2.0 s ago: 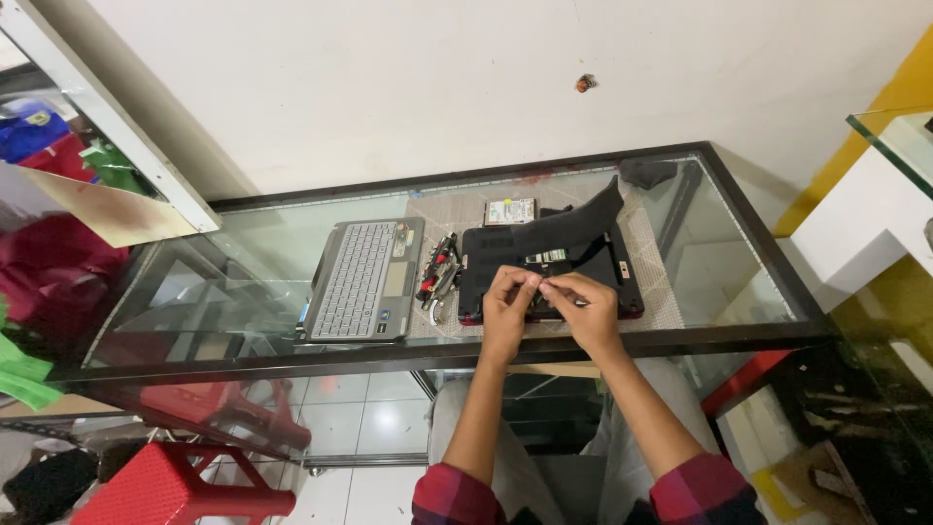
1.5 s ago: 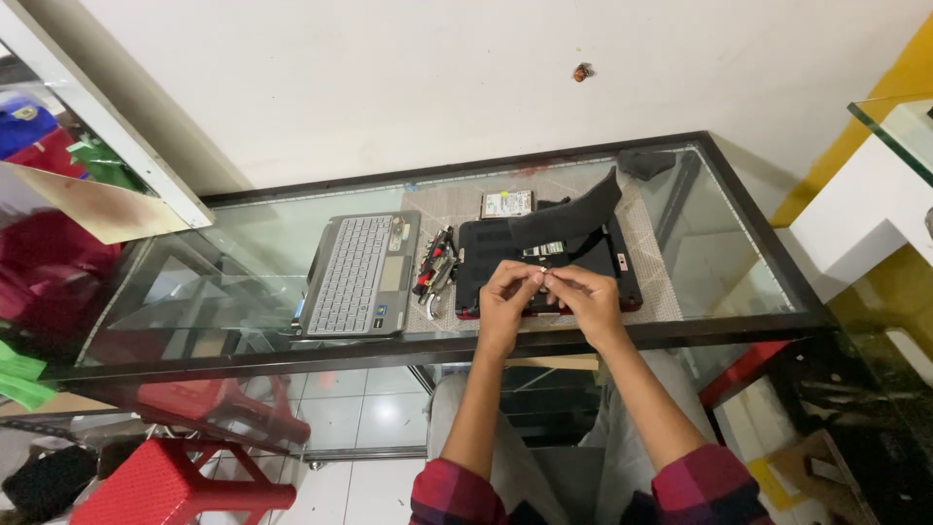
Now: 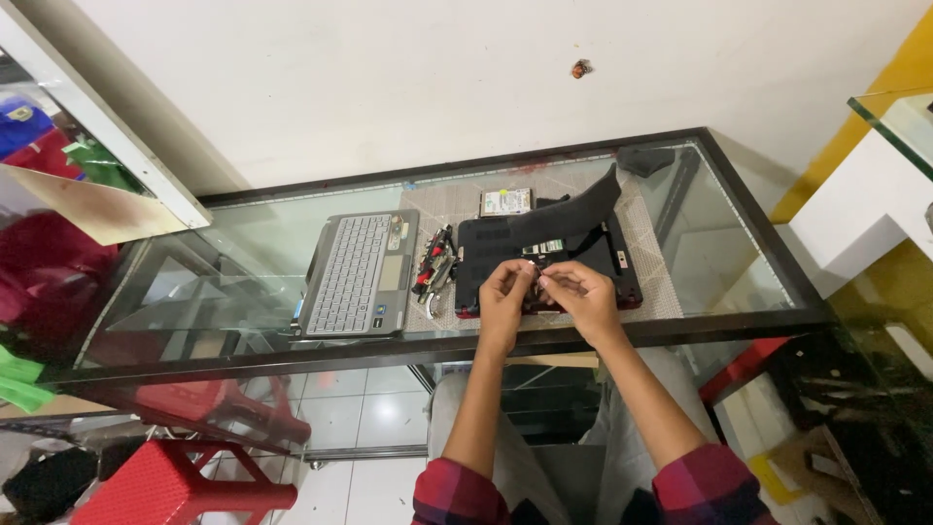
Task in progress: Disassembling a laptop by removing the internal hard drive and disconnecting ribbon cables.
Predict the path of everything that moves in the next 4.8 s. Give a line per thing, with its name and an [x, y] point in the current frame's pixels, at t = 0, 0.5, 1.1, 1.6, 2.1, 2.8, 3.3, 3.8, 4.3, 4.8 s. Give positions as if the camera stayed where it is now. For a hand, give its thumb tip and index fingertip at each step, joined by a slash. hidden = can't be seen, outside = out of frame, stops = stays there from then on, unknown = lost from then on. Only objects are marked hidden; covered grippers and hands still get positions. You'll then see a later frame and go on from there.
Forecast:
left hand: [530, 267]/[534, 265] [534, 266]/[543, 269] [540, 272]/[542, 274] [544, 275]/[543, 268] [544, 275]/[539, 266] [538, 270]/[534, 261] [544, 273]/[535, 261] stops

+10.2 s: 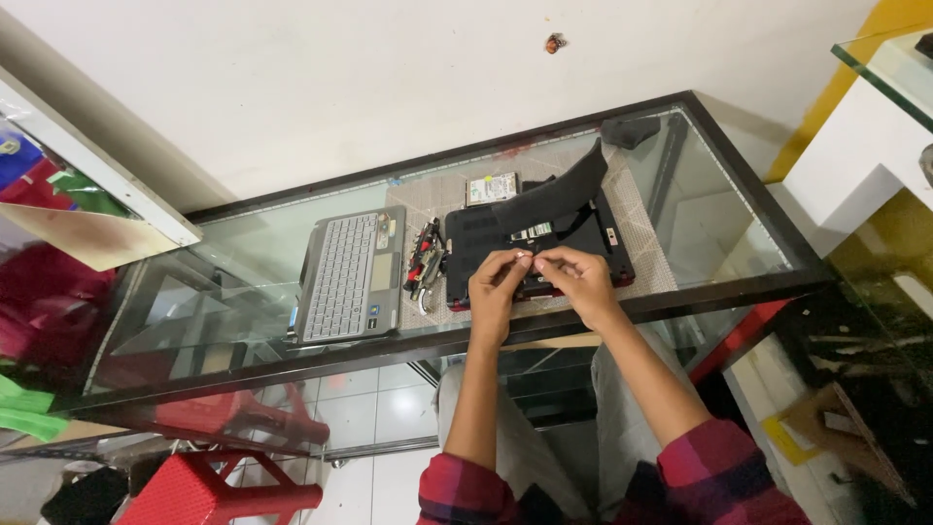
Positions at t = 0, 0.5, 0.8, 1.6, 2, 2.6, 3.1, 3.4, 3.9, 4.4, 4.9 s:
small cable with white connector and black jack: [528, 255] [528, 259] [528, 260] [529, 261] [527, 260] [531, 262] [517, 263] [519, 263] [521, 256] [520, 266] [513, 277]
left hand: [532, 259]/[531, 256] [528, 259]/[527, 262] [531, 260]/[528, 268] [531, 260]/[533, 265] [531, 260]/[532, 271] [539, 268]/[534, 271] [514, 253]/[514, 253] [513, 253]/[511, 253] [504, 252]/[505, 258] [539, 267]/[508, 233] [484, 250]/[485, 249]
right hand: [534, 261]/[533, 257] [531, 271]/[533, 262] [532, 271]/[534, 263] [533, 271]/[534, 265] [535, 273]/[534, 265] [536, 271]/[538, 265] [528, 275]/[525, 270] [535, 271]/[534, 264] [543, 261]/[542, 244] [537, 268]/[535, 249] [525, 284]/[523, 276]

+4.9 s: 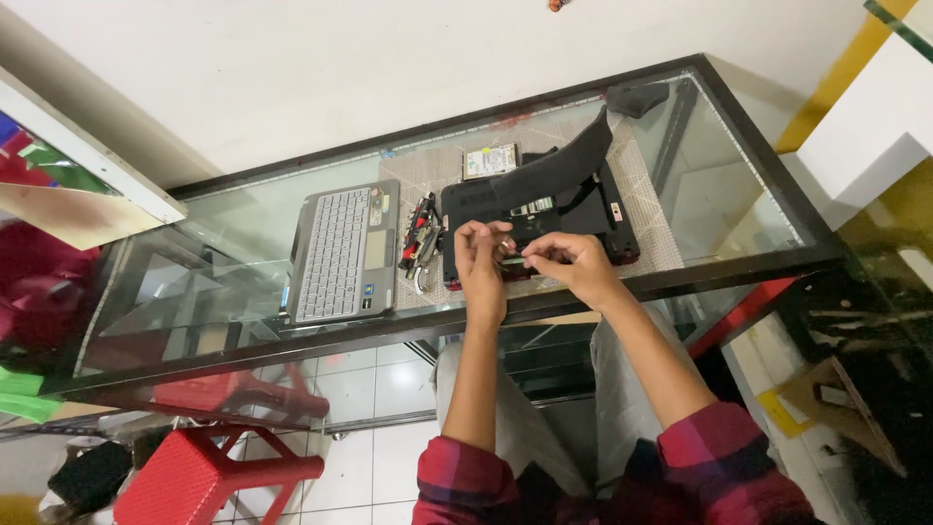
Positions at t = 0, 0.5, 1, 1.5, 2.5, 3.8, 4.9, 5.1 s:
small cable with white connector and black jack: [513, 255] [513, 260] [512, 261] [535, 238] stops
left hand: [483, 227]/[484, 226] [459, 232]/[480, 225] [452, 233]/[475, 227] [507, 245]/[516, 241] [540, 245]/[534, 233] stops
right hand: [526, 262]/[524, 255] [521, 266]/[522, 252] [524, 266]/[520, 262] [539, 243]/[545, 221] [547, 241]/[545, 225] stops

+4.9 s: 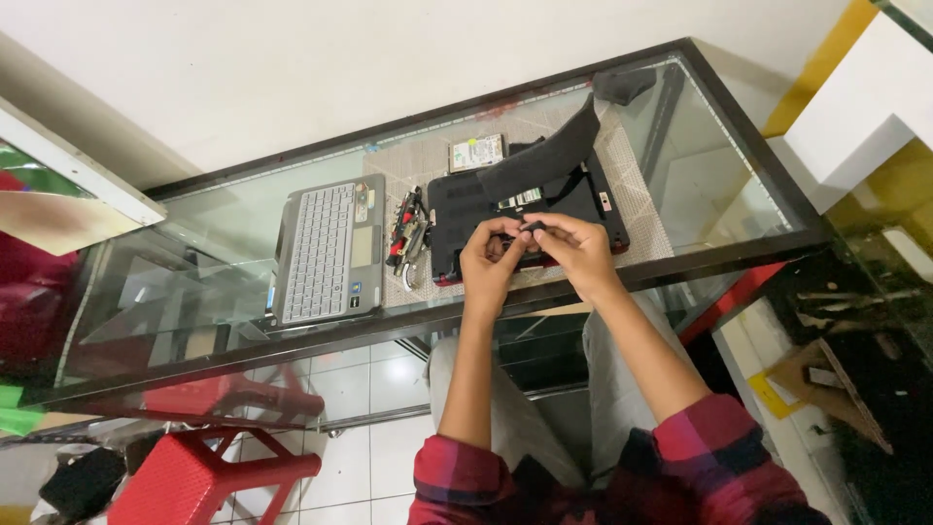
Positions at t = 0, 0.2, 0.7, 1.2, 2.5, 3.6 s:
small cable with white connector and black jack: [528, 229] [529, 229] [525, 224] [530, 226] [527, 225] [490, 249]
left hand: [527, 235]/[517, 224] [530, 237]/[519, 225] [527, 232]/[516, 217] [529, 236]/[523, 228] [524, 233]/[520, 222] [442, 233]/[462, 210]
right hand: [534, 234]/[526, 217] [536, 232]/[528, 216] [533, 234]/[526, 221] [536, 235]/[533, 214] [534, 233]/[531, 215] [503, 276]/[502, 254]

